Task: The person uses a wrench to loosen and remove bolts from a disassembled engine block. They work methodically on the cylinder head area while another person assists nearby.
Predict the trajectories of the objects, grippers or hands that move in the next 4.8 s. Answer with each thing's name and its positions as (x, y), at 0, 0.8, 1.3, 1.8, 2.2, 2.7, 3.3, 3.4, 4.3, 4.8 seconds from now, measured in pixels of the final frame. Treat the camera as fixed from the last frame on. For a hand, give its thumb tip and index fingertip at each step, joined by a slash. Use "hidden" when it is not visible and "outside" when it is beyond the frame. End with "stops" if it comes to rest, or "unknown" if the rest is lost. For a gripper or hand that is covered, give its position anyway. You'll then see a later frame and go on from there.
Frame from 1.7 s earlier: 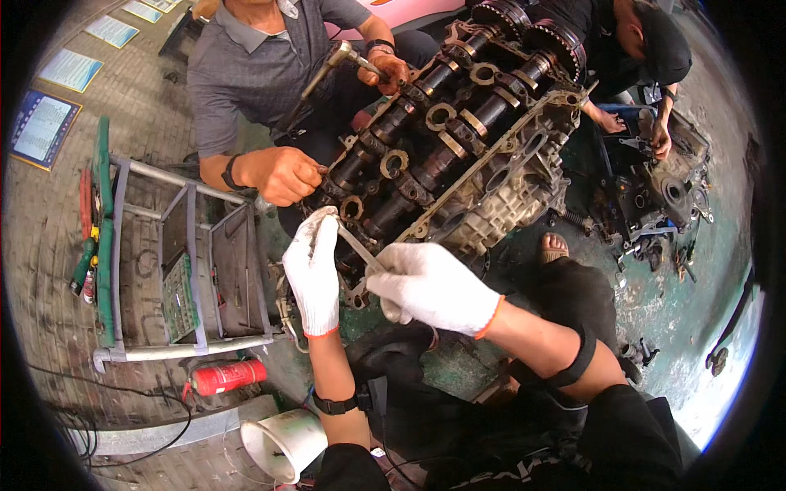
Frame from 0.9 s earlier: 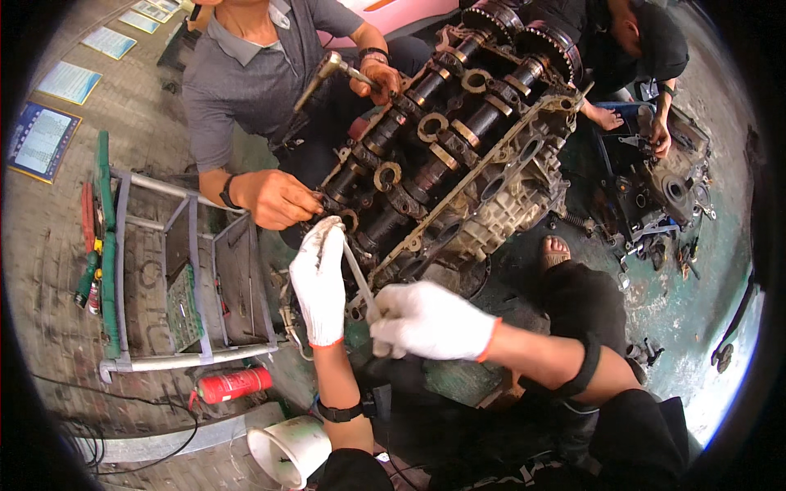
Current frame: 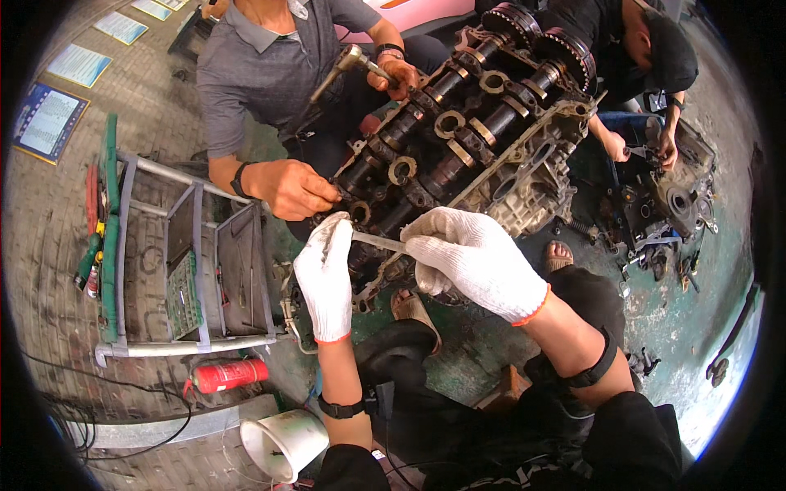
silver combination wrench: (388, 244) (385, 271) (353, 280) (392, 238) (397, 243) (349, 275) (393, 237) (395, 235) (398, 230) (339, 280)
left hand: (342, 227)/(343, 217) (347, 222)/(347, 215) (327, 227)/(333, 217) (342, 225)/(343, 218) (344, 227)/(344, 219) (340, 227)/(344, 217) (337, 225)/(340, 217) (340, 226)/(341, 217) (344, 227)/(349, 220) (325, 225)/(333, 213)
right hand: (412, 245)/(405, 246) (410, 312)/(402, 316) (364, 331)/(364, 331) (425, 237)/(413, 224) (429, 243)/(415, 250) (343, 313)/(351, 310) (425, 250)/(416, 242) (431, 244)/(421, 235) (440, 228)/(426, 227) (340, 330)/(339, 324)

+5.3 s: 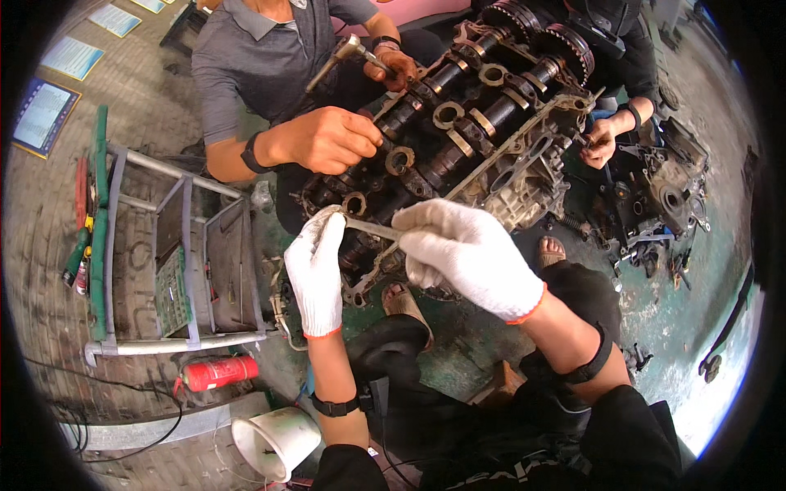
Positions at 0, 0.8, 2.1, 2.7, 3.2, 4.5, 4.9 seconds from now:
silver combination wrench: (383, 232) (351, 266) (390, 246) (339, 274) (389, 222) (336, 275) (386, 249)
left hand: (334, 218)/(336, 210) (338, 219)/(341, 210) (338, 218)/(339, 209) (316, 221)/(324, 212) (336, 218)/(338, 212) (323, 213)/(329, 204) (337, 215)/(341, 208)
right hand: (409, 239)/(399, 233) (352, 302)/(359, 302) (427, 258)/(411, 259) (347, 319)/(344, 314) (415, 227)/(403, 218) (340, 325)/(340, 329) (404, 273)/(395, 255)

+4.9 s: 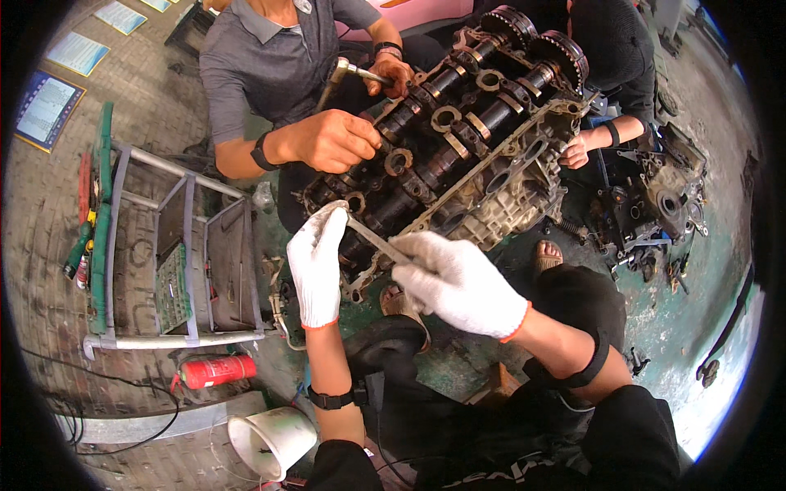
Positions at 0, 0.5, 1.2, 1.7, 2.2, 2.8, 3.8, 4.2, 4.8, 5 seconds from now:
silver combination wrench: (384, 247) (399, 228) (393, 216) (390, 226) (353, 272) (385, 230) (333, 268) (376, 232) (394, 214) (390, 232)
left hand: (337, 213)/(342, 207) (332, 211)/(340, 210) (340, 215)/(340, 208) (345, 211)/(347, 205) (336, 214)/(339, 205) (339, 215)/(339, 209) (313, 219)/(318, 209) (329, 220)/(332, 213) (342, 217)/(339, 210) (342, 217)/(343, 211)
right hand: (401, 270)/(393, 253) (431, 232)/(415, 226) (432, 198)/(419, 199) (432, 225)/(425, 227) (357, 323)/(358, 311) (410, 232)/(398, 226) (346, 318)/(344, 314) (395, 234)/(388, 229) (440, 199)/(427, 198) (426, 231)/(421, 238)

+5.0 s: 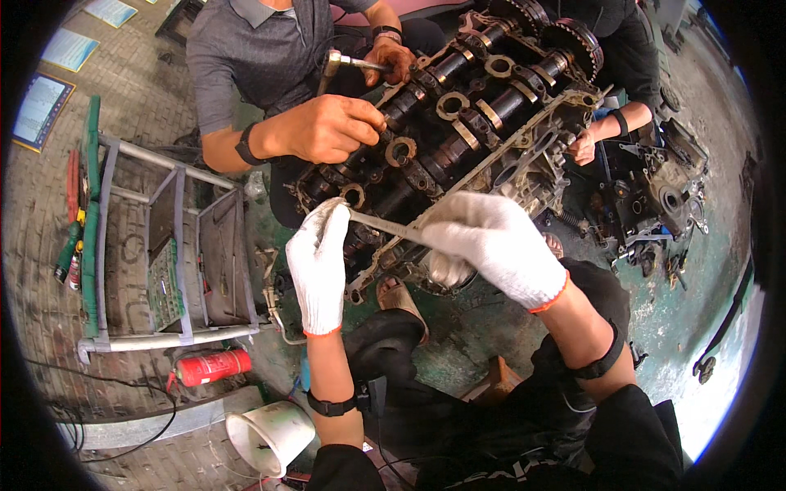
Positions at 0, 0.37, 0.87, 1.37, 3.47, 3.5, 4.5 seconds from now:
silver combination wrench: (392, 228) (347, 269) (370, 243) (392, 205) (379, 245) (374, 247) (389, 209)
left hand: (339, 211)/(339, 204) (337, 214)/(341, 202) (321, 214)/(330, 207) (335, 213)/(335, 203) (334, 207)/(338, 200) stops
right hand: (433, 228)/(426, 235) (339, 317)/(339, 309) (380, 263)/(378, 266) (444, 185)/(428, 182) (406, 265)/(400, 266) (397, 274)/(390, 274) (431, 199)/(413, 195)

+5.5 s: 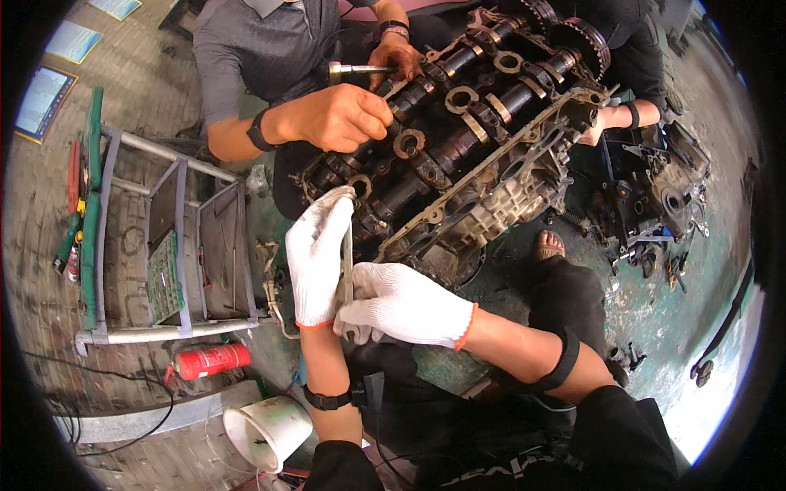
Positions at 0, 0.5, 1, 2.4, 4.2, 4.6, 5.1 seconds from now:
silver combination wrench: (348, 260) (387, 222) (394, 214) (377, 246) (376, 248) (408, 202) (402, 219)
left hand: (342, 204)/(345, 193) (339, 203)/(339, 194) (345, 194)/(342, 188) (335, 194)/(336, 190) (339, 195)/(349, 193) (356, 198)/(358, 196) (357, 191)/(357, 188)
right hand: (341, 316)/(341, 313) (419, 228)/(404, 223) (431, 222)/(415, 213) (410, 292)/(406, 275) (395, 304)/(381, 292) (451, 203)/(437, 198) (430, 239)/(414, 235)

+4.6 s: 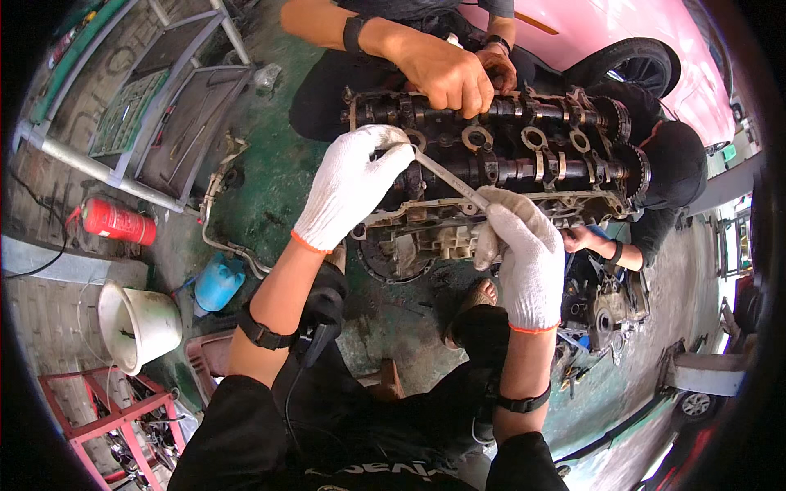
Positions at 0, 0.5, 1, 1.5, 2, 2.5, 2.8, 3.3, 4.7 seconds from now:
silver combination wrench: (453, 182) (435, 193) (390, 205) (444, 184) (402, 200) (376, 193) (428, 186) (441, 187) (443, 180)
left hand: (409, 148)/(404, 147) (411, 143)/(402, 140) (403, 131)/(407, 135) (402, 139)/(395, 136) (398, 136)/(388, 131) (385, 127)/(383, 127) (392, 136)/(384, 134) (403, 137)/(390, 134) (400, 140)/(391, 134)
right hand: (496, 207)/(479, 195) (459, 224)/(438, 213) (367, 258)/(348, 249) (486, 208)/(465, 194) (398, 246)/(380, 245) (370, 257)/(361, 239) (463, 217)/(445, 208) (484, 217)/(468, 215) (493, 201)/(475, 189)

